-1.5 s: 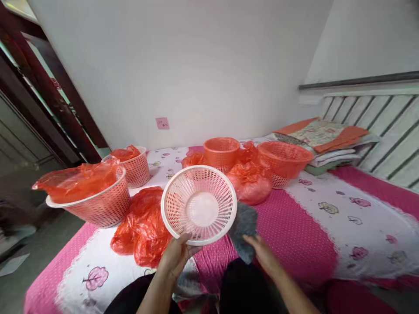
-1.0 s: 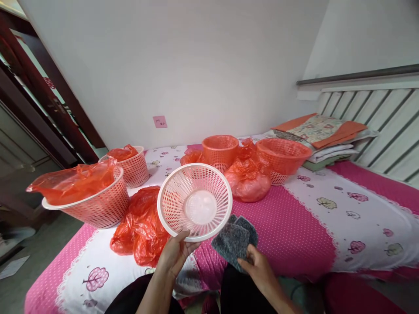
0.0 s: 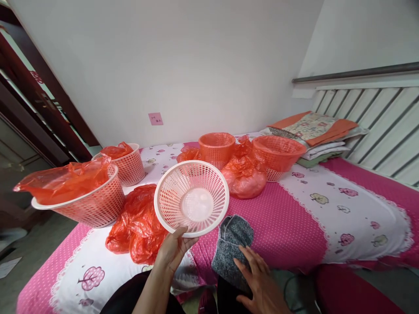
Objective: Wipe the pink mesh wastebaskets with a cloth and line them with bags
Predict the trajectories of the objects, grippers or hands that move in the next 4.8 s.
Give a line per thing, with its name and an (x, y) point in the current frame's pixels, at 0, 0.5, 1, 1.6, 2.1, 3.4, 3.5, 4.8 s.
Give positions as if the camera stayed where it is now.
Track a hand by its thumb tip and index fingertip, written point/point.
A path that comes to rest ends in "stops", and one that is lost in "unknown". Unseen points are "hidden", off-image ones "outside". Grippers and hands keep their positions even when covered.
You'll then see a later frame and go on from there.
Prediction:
pale pink mesh wastebasket: (192, 199) (191, 198) (193, 200) (200, 202) (210, 209) (215, 216) stops
gray cleaning cloth: (233, 249) (235, 231) (234, 231) (244, 220) (277, 200) (199, 214) (199, 215) (200, 209)
left hand: (188, 227)/(188, 223) (188, 228)/(188, 223) (190, 228)/(190, 225) (199, 230)/(195, 226) (207, 241)/(205, 234) (203, 252)/(202, 239) (204, 252)/(202, 239) (206, 253)/(202, 242)
right hand: (246, 292)/(234, 260) (246, 222)/(244, 223) (238, 226)/(238, 223) (247, 230)/(243, 222) (280, 206)/(280, 198) (187, 215)/(188, 210) (187, 214)/(189, 211) (202, 222)/(197, 211)

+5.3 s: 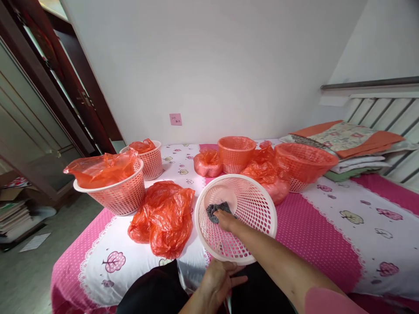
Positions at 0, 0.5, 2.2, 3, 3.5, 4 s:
pale pink mesh wastebasket: (236, 218) (237, 219) (250, 227) (247, 226) stops
gray cleaning cloth: (217, 213) (217, 215) (228, 203) (227, 226) (231, 243) (238, 227)
left hand: (238, 265)/(235, 249) (234, 265)/(234, 249) (230, 256)/(230, 249) (228, 255)/(230, 247) (229, 259)/(231, 243) (234, 256)/(231, 249)

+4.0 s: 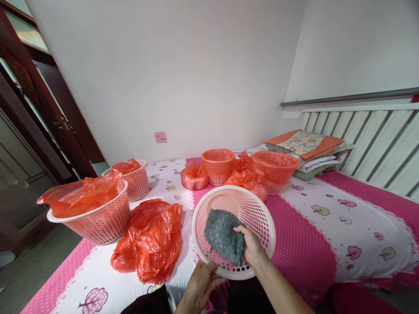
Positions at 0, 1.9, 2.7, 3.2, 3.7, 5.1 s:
pale pink mesh wastebasket: (234, 230) (239, 237) (240, 236) (238, 237) (232, 233) (240, 236)
gray cleaning cloth: (225, 235) (225, 261) (224, 205) (219, 218) (215, 232) (225, 222)
left hand: (223, 265)/(220, 259) (222, 277)/(222, 263) (225, 267)/(224, 261) (219, 268)/(220, 259) (217, 264)/(220, 260) (221, 263)/(222, 259)
right hand: (234, 228)/(231, 225) (221, 247)/(220, 255) (226, 210)/(220, 203) unknown

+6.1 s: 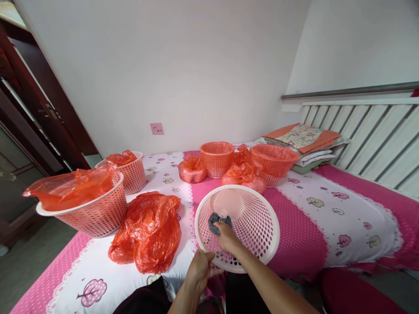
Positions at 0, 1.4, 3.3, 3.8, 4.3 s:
pale pink mesh wastebasket: (237, 228) (245, 235) (247, 235) (249, 235) (246, 231)
gray cleaning cloth: (219, 223) (230, 211) (230, 214) (232, 217) (229, 226)
left hand: (219, 253)/(219, 248) (220, 254)/(219, 250) (228, 257)/(224, 258) (220, 253)/(218, 248) (223, 247)/(220, 246)
right hand: (221, 238)/(211, 227) (231, 213)/(225, 204) (241, 217)/(233, 205) (232, 223)/(225, 220) (230, 237)/(220, 228)

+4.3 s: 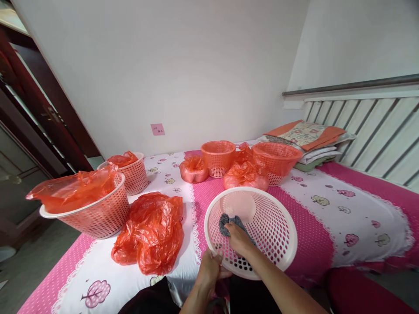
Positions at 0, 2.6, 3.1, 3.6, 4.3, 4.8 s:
pale pink mesh wastebasket: (250, 232) (239, 233) (241, 230) (237, 225) (236, 228) (237, 231)
gray cleaning cloth: (232, 227) hidden (307, 279) (287, 247) (268, 216) (252, 199)
left hand: (227, 249)/(224, 247) (199, 228)/(196, 226) (224, 207)/(223, 209) (216, 211)/(218, 213) (217, 228)/(217, 228) (223, 238)/(226, 234)

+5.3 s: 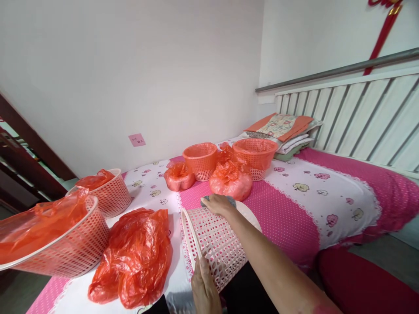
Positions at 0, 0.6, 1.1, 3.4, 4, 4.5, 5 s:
pale pink mesh wastebasket: (219, 242) (220, 236) hidden (215, 236) (215, 241) (218, 232) (216, 241)
gray cleaning cloth: (221, 201) (207, 219) (209, 223) (218, 235) (251, 222) (264, 231) (259, 224)
left hand: (207, 255)/(210, 247) (198, 245)/(206, 241) unknown
right hand: (203, 200)/(206, 204) (188, 228)/(186, 220) (195, 239)/(190, 225) (216, 258)/(207, 239) (250, 214)/(247, 208) (263, 221)/(256, 222) (260, 218)/(254, 213)

